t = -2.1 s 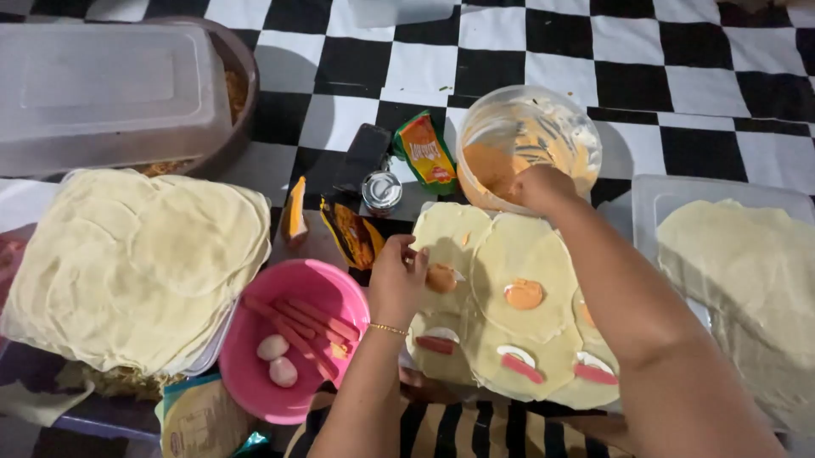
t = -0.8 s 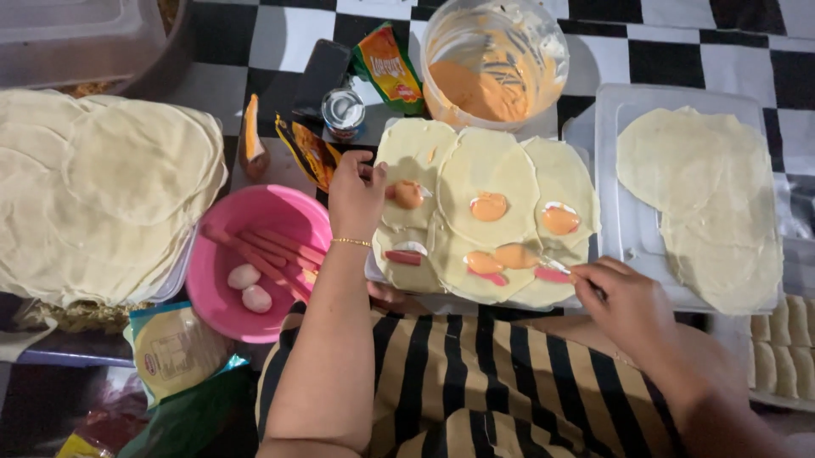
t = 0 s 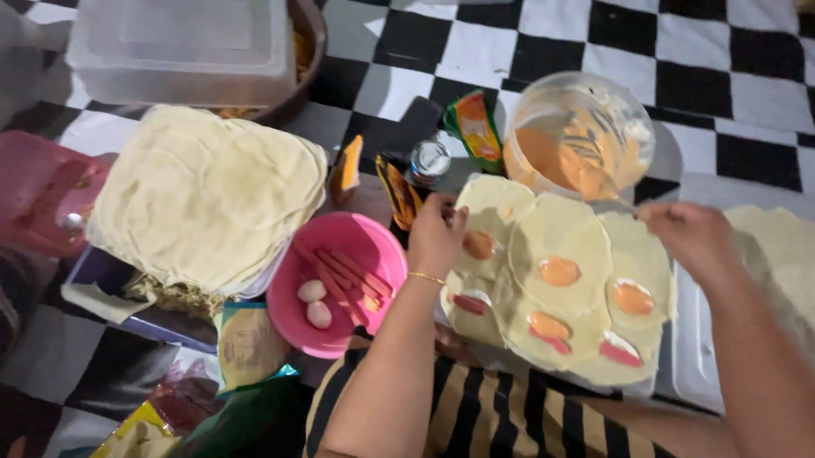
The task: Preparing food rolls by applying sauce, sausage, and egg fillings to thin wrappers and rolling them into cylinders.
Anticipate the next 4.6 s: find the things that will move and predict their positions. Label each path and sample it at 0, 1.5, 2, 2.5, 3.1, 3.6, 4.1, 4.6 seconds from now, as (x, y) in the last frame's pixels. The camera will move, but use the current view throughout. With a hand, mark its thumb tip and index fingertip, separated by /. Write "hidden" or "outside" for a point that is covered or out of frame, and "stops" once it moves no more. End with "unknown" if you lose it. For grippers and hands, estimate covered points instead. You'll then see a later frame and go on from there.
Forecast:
metal spoon: (614, 204) (577, 198) (551, 174) (562, 172) (691, 349) (610, 161) (558, 167) (660, 358)
right hand: (649, 218)/(644, 218) (608, 207)/(605, 208) (562, 176)/(561, 180) (590, 189)/(583, 188) (718, 407)/(714, 376) (632, 174)/(632, 186) (583, 177)/(585, 180) (688, 388)/(681, 378)

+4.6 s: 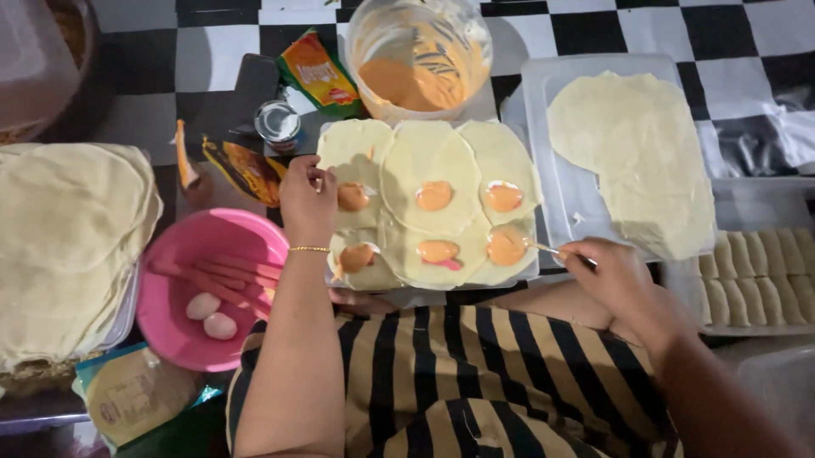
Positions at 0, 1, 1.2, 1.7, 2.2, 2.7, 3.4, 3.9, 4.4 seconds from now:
metal spoon: (532, 244) (487, 246) (492, 219) (480, 123) (464, 87) stops
left hand: (327, 171)/(317, 161) (322, 171)/(311, 161) (326, 170)/(315, 162) (337, 169)/(324, 156) (409, 189)/(403, 176) (418, 209)/(419, 212) (422, 211)/(427, 210) (427, 201)/(421, 206) (430, 211)/(429, 199)
right hand: (564, 260)/(558, 254) (518, 261)/(511, 255) (520, 239)/(515, 230) (512, 137)/(510, 134) (491, 73)/(495, 91) (475, 164)/(473, 157) (464, 231)/(468, 216) (476, 206)/(469, 203) (473, 200)/(465, 195)

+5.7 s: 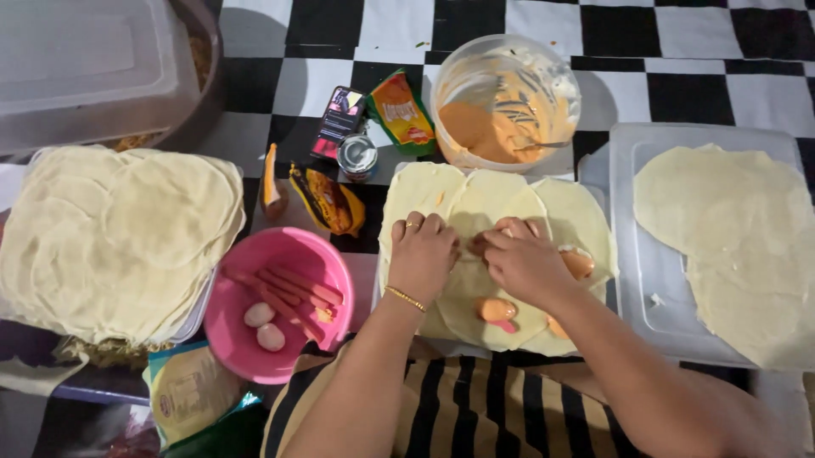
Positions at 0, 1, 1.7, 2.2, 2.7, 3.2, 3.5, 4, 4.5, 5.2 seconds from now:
thin wrapper with filling: (485, 226) (497, 221) (496, 219) (498, 210) (490, 182) (493, 170) (507, 158) (494, 341) outside outside
left hand: (454, 252)/(448, 245) (489, 258)/(485, 245) (485, 248)/(483, 232) (477, 232)/(474, 219) (478, 207)/(476, 195) (471, 172)/(475, 169) (491, 174)/(489, 157) (414, 288)/(513, 300) outside/(556, 424) outside
right hand: (490, 262)/(493, 263) (510, 227)/(511, 224) (511, 259)/(508, 231) (517, 240)/(513, 219) (512, 211)/(502, 190) (511, 177)/(500, 164) (510, 166)/(503, 140) unknown

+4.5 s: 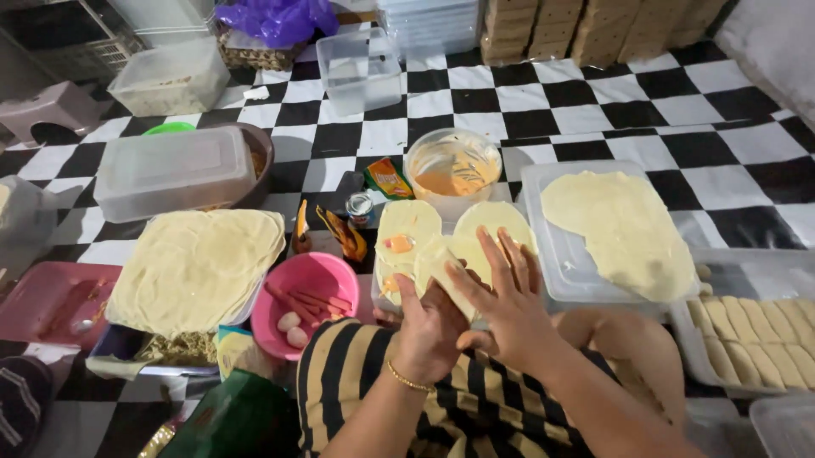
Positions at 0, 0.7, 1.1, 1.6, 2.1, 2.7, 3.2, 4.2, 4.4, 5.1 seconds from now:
thin wrapper with filling: (446, 280) (623, 361) outside (733, 288) hidden hidden (691, 253) hidden hidden hidden
thin wrapper with filling: (457, 267) (457, 267) (457, 267) (457, 267) (457, 267) (457, 267) (456, 260) (447, 251) (447, 251) (461, 249)
left hand: (400, 272)/(461, 251) (545, 344)/(596, 392) (581, 364)/(583, 354) (538, 346)/(536, 320) (470, 318)/(470, 307) (444, 249)/(435, 245) (446, 287)/(444, 284) (431, 265)/(429, 263) (425, 274)/(421, 272) (462, 295)/(459, 270)
right hand: (464, 343)/(446, 265) (644, 351)/(608, 331) (806, 367)/(808, 365) (737, 297)/(731, 279) (695, 312)/(692, 310) (675, 346)/(676, 340) (498, 287)/(493, 276) (452, 275)/(450, 273) (455, 273)/(451, 271) (484, 249)/(490, 250)

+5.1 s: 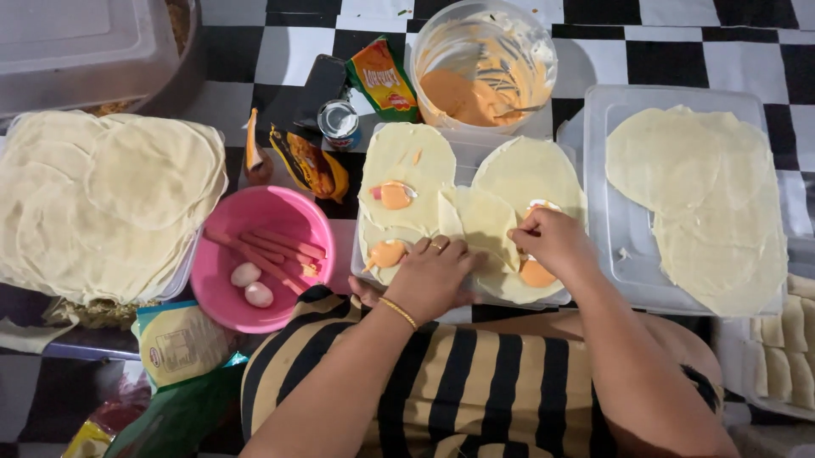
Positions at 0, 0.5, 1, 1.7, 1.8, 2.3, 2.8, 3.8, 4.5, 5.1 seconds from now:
thin wrapper with filling: (478, 232) (466, 234) (464, 237) (467, 232) (468, 229) (470, 213) (471, 208) (491, 188) (497, 177) outside
left hand: (472, 296)/(472, 260) (437, 241)/(436, 233) (458, 279)/(458, 250) (457, 246)/(451, 234) (456, 237)/(449, 223) (450, 216)/(446, 205) (457, 216)/(453, 207) (478, 199)/(498, 171) (432, 167)/(487, 149) (395, 187)/(398, 182)
right hand: (511, 236)/(518, 234) (478, 242)/(481, 240) (483, 256)/(476, 248) (487, 252)/(489, 239) (487, 239)/(486, 233) (496, 215)/(495, 210) (495, 225)/(487, 205) (490, 177)/(499, 142) (500, 199)/(500, 162) (802, 243)/(809, 235)

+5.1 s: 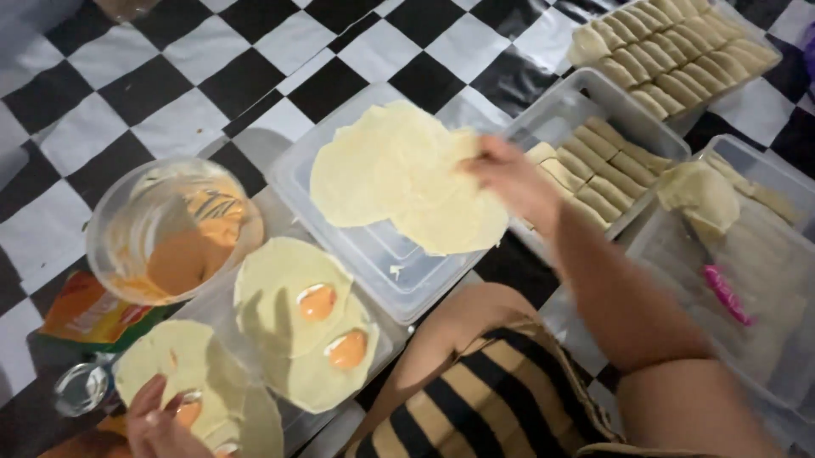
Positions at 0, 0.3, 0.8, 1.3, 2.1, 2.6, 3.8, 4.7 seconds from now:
thin wrapper with filling: (469, 155) (536, 142) (511, 146) stops
left hand: (156, 416)/(163, 401) (174, 399)/(176, 390) (220, 313)/(216, 309) (320, 337)/(306, 333) (317, 335)/(309, 328) (289, 322)/(283, 320) (292, 327)/(293, 314) (307, 317)/(294, 301)
right hand: (462, 171)/(463, 162) (544, 148)/(526, 133) (530, 159)/(519, 136) (342, 263)/(333, 266) (336, 283)/(326, 281) (332, 271)/(330, 269) (344, 263)/(340, 261) (321, 306)/(297, 285)

